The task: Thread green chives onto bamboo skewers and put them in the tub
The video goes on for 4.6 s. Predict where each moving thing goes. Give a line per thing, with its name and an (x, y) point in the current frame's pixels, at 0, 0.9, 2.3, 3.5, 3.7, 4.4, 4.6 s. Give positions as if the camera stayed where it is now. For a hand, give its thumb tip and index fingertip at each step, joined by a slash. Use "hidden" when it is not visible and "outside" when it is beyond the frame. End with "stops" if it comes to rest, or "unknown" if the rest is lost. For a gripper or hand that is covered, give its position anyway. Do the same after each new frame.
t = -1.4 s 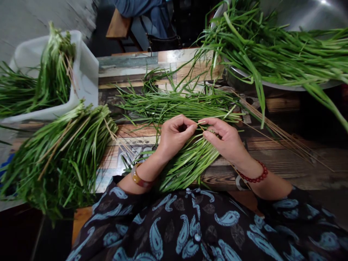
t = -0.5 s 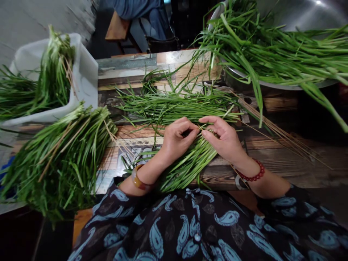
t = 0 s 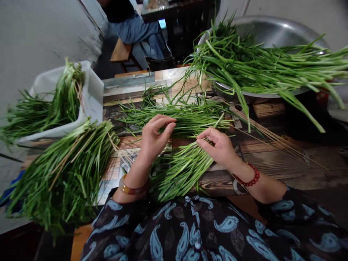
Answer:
bamboo skewer of green chives: (185, 165) (193, 169) (188, 165) (187, 166) (189, 167) (197, 171) (190, 171)
single green chive stalk: hidden (199, 123) (192, 134) hidden hidden hidden hidden
left hand: (176, 125)/(180, 125) (201, 120)/(202, 122) (190, 134)/(191, 138) (180, 123)/(182, 123) (193, 121)/(194, 122) (210, 124)/(210, 125) (211, 121)/(204, 121)
right hand: (197, 140)/(198, 140) (199, 142)/(198, 145) (199, 139)/(195, 133) (197, 140)/(197, 140) (200, 141)/(199, 143) (201, 143)/(200, 147) (201, 141)/(199, 146)

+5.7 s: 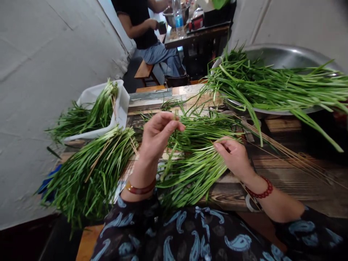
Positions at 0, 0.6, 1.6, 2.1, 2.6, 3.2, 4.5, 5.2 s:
bamboo skewer of green chives: (197, 173) (203, 170) (202, 171) (203, 173) (204, 172) (204, 172) (196, 166) (185, 166)
single green chive stalk: (176, 123) (205, 139) (201, 137) (206, 142) (206, 141) (207, 142) hidden hidden
left hand: (181, 124)/(179, 123) (207, 141)/(206, 142) (205, 138)/(205, 141) (210, 142)/(208, 144) (210, 143)/(209, 144) (211, 144)/(210, 146) (210, 141)/(204, 142) (196, 141)/(194, 144)
right hand: (214, 144)/(213, 148) (215, 145)/(212, 145) (215, 144)/(214, 129) (214, 145)/(210, 144) (215, 146)/(210, 144) (214, 146)/(211, 142) (224, 142)/(213, 137) (219, 141)/(214, 143)

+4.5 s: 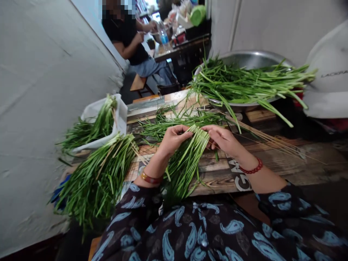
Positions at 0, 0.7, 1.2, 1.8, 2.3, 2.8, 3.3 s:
bamboo skewer of green chives: (188, 156) (182, 150) (185, 149) (181, 149) (179, 150) (182, 150) (190, 110)
left hand: (195, 133)/(192, 136) (181, 133)/(183, 137) (170, 130)/(177, 137) (163, 136)/(172, 136) (162, 137)/(175, 128) (169, 142)/(178, 132) (167, 134)/(169, 126)
right hand: (207, 133)/(200, 131) (202, 132)/(198, 135) (199, 132)/(198, 136) (189, 128)/(191, 133) (183, 128)/(184, 132) (185, 125)/(189, 131) (207, 71)/(207, 81)

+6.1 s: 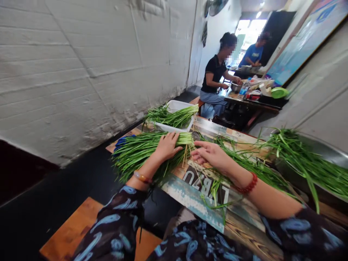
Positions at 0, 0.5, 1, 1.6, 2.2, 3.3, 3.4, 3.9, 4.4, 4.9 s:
bamboo skewer of green chives: (155, 145) (168, 142) stops
bunch of skewered green chives: (178, 117) (178, 117) (179, 114) (180, 111) (182, 114) (180, 80) (191, 89) (244, 150) (273, 166) (243, 165)
left hand: (180, 147)/(178, 133) (186, 120)/(184, 118) unknown
right hand: (193, 151)/(193, 144) (243, 173)/(238, 171) (243, 176)/(234, 176) (242, 178)/(234, 176) (240, 178)/(232, 177) (248, 169)/(240, 167) (252, 157)/(243, 153) (274, 168)/(266, 166) outside/(327, 186) (301, 200)/(290, 200)

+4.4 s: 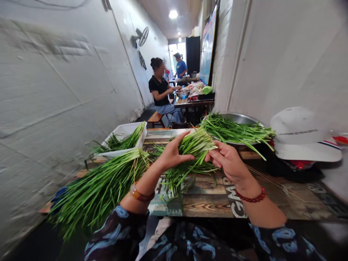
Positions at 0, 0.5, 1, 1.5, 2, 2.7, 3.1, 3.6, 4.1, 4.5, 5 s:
bunch of skewered green chives: (190, 149) (179, 158) (186, 177) (187, 173) (188, 173) (193, 178) (195, 180) (196, 181) (198, 181) (200, 181) (199, 175)
left hand: (195, 158)/(192, 133) (172, 152)/(175, 143) (193, 168)/(194, 164) (201, 169)/(202, 164) (203, 166)/(196, 171) (207, 173)/(201, 178) (201, 160)/(201, 163) (195, 177)/(192, 167) (196, 174)/(193, 170) (209, 172)/(209, 172) (200, 158)/(201, 156)
right hand: (207, 151)/(203, 147) (196, 163)/(197, 167) (212, 187)/(211, 183) (211, 187)/(210, 190) (217, 181)/(216, 184) (207, 179)/(203, 175) (209, 187)/(206, 184) (210, 187)/(206, 184) (214, 190)/(210, 187) (217, 182)/(214, 180) (214, 174)/(211, 173)

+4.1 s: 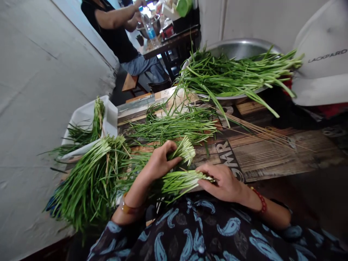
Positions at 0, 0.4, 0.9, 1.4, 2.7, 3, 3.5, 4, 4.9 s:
bunch of skewered green chives: (178, 173) (182, 171) (178, 167) (177, 158) (177, 154) (180, 151) stops
single green chive stalk: hidden hidden hidden (173, 117) (171, 124) (174, 125) (175, 128) stops
left hand: (180, 156)/(175, 152) (194, 150)/(196, 147) (182, 133)/(185, 128) (175, 118)/(178, 117) (172, 122)/(174, 125) (177, 124)/(177, 129) (176, 127)/(180, 129) (176, 126)/(178, 129) (177, 129)/(177, 131)
right hand: (200, 179)/(194, 176) (202, 170)/(198, 167) (198, 158)/(195, 155) (189, 143)/(188, 144) (189, 137)/(187, 138) (190, 137)/(186, 134) (192, 140)/(188, 136) stops

